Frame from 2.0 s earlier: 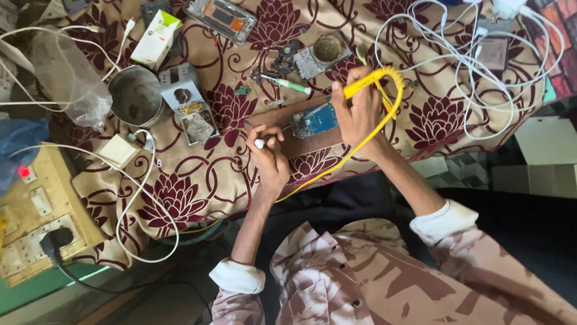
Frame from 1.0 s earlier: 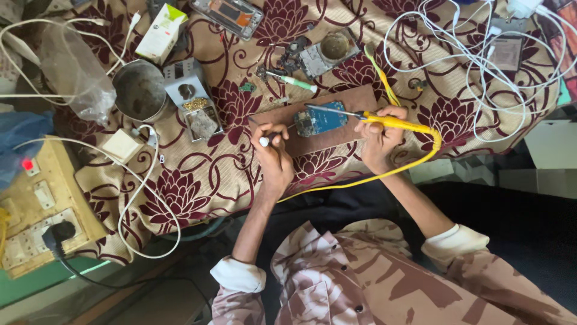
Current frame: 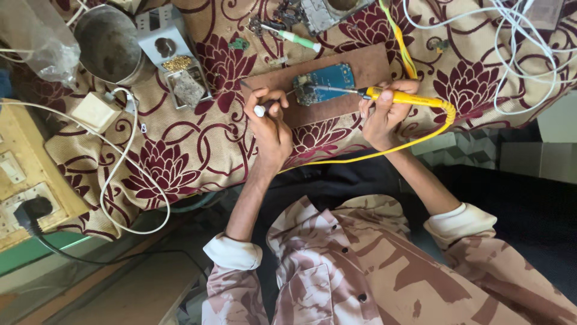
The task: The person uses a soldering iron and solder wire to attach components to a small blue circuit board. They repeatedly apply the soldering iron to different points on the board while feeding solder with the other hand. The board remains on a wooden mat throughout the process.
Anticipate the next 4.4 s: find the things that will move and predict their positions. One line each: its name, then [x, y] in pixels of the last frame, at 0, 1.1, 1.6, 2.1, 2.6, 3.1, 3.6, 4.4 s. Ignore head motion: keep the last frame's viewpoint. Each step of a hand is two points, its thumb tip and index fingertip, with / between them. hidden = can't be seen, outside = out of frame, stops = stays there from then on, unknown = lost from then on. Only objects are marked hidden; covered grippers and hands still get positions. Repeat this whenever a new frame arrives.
yellow soldering iron: [375, 94] [353, 95] [348, 102] [330, 141] [353, 90] [365, 71] [367, 87] [368, 105]
left hand: [273, 108]/[264, 90] [273, 108]/[262, 86] [278, 114]/[268, 86] [278, 112]/[275, 96] [278, 115]/[274, 94] [278, 110]/[275, 94] [276, 103]/[277, 91] [277, 104]/[277, 89]
right hand: [385, 92]/[387, 90] [343, 85]/[359, 90] [337, 81]/[352, 101] [326, 130]/[343, 150] [348, 72]/[362, 92] [358, 65]/[375, 77] [366, 76]/[382, 93] [376, 91]/[382, 107]

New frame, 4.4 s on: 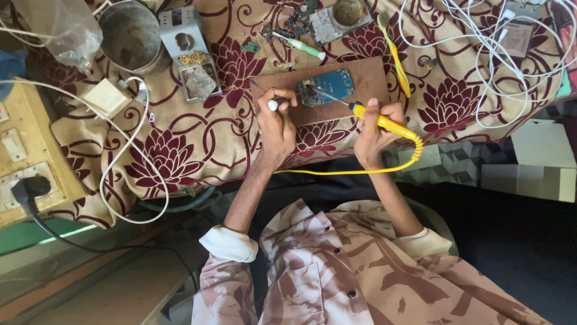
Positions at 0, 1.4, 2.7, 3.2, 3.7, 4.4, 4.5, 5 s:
yellow soldering iron: [363, 113] [345, 124] [383, 97] [376, 86] [371, 100] [376, 118] [376, 119] [385, 119]
right hand: [372, 100]/[377, 116] [338, 114]/[353, 128] [394, 84]/[389, 99] [383, 69]/[389, 91] [377, 87]/[381, 109] [386, 106]/[383, 119] [385, 107]/[382, 121] [393, 108]/[390, 120]

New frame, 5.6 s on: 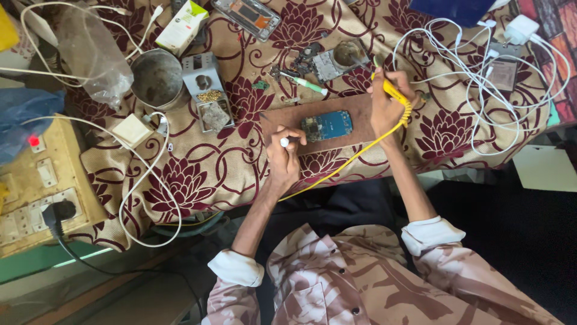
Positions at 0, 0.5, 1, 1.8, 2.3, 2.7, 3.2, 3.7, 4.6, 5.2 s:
yellow soldering iron: [384, 84] [379, 76] [385, 72] [396, 65] [398, 108] [386, 115] [383, 125] [378, 125] stops
right hand: [377, 70]/[380, 80] [370, 63]/[375, 75] [375, 58]/[379, 71] [389, 50]/[391, 62] [408, 110]/[401, 102] [399, 101]/[387, 110] [395, 116]/[395, 117] [390, 115]/[390, 115] [386, 113]/[387, 116] [383, 115]/[383, 120]

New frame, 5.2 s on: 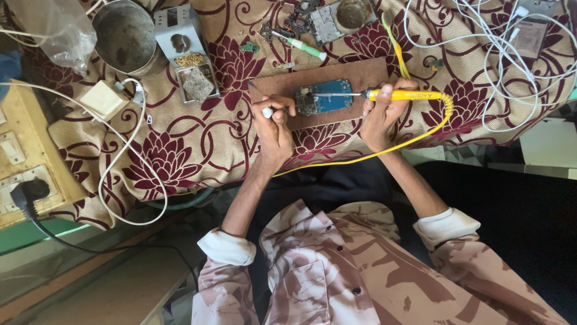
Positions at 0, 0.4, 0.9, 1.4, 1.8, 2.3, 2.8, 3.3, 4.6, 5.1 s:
yellow soldering iron: [376, 95] [373, 102] [364, 127] [348, 138] [342, 143] [341, 141] [343, 142] [345, 142] [355, 128] [392, 92]
left hand: [280, 109]/[278, 106] [279, 108]/[278, 104] [278, 109]/[276, 102] [278, 107]/[275, 105] [276, 105]/[276, 104] [274, 104]/[274, 101] [275, 104]/[275, 99] [276, 103]/[276, 100] [273, 104]/[274, 97] [276, 103]/[275, 93]
right hand: [387, 85]/[387, 91] [379, 95]/[386, 97] [357, 122]/[373, 122] [340, 129]/[358, 138] [331, 137]/[349, 140] [331, 132]/[349, 139] [333, 133]/[352, 139] [335, 135]/[353, 139] [345, 121]/[359, 126] [410, 78]/[402, 83]

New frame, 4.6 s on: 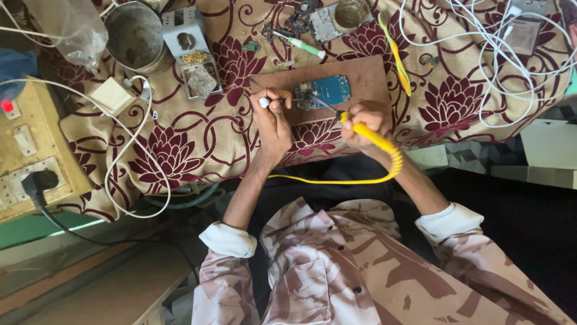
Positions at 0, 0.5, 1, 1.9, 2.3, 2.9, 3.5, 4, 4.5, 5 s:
yellow soldering iron: [354, 125] [391, 90] [388, 108] [378, 110] [378, 112] [375, 112] [376, 113] [376, 113] [373, 115] [370, 116]
right hand: [344, 118]/[358, 122] [408, 75]/[400, 81] [403, 96]/[397, 97] [385, 103]/[389, 103] [384, 105]/[389, 105] [383, 112]/[385, 108] [382, 112]/[385, 106] [382, 111]/[386, 104] [381, 109]/[384, 106] [376, 105]/[382, 105]

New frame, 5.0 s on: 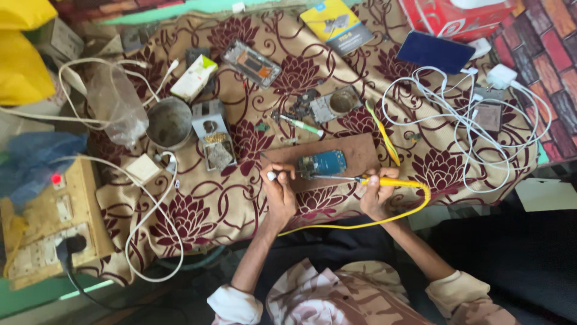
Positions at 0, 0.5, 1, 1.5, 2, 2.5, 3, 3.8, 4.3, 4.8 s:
yellow soldering iron: [368, 181] [366, 180] [368, 180] [369, 183] [371, 177] [371, 168] [371, 167] [373, 171] [372, 173] [361, 170]
right hand: [372, 171]/[377, 171] [370, 171]/[376, 170] [371, 172]/[377, 171] [372, 177]/[377, 176] [375, 171]/[378, 170] [376, 159]/[377, 161] [375, 159]/[377, 161] [380, 163]/[382, 164] [377, 167]/[381, 167] [360, 161]/[368, 162]

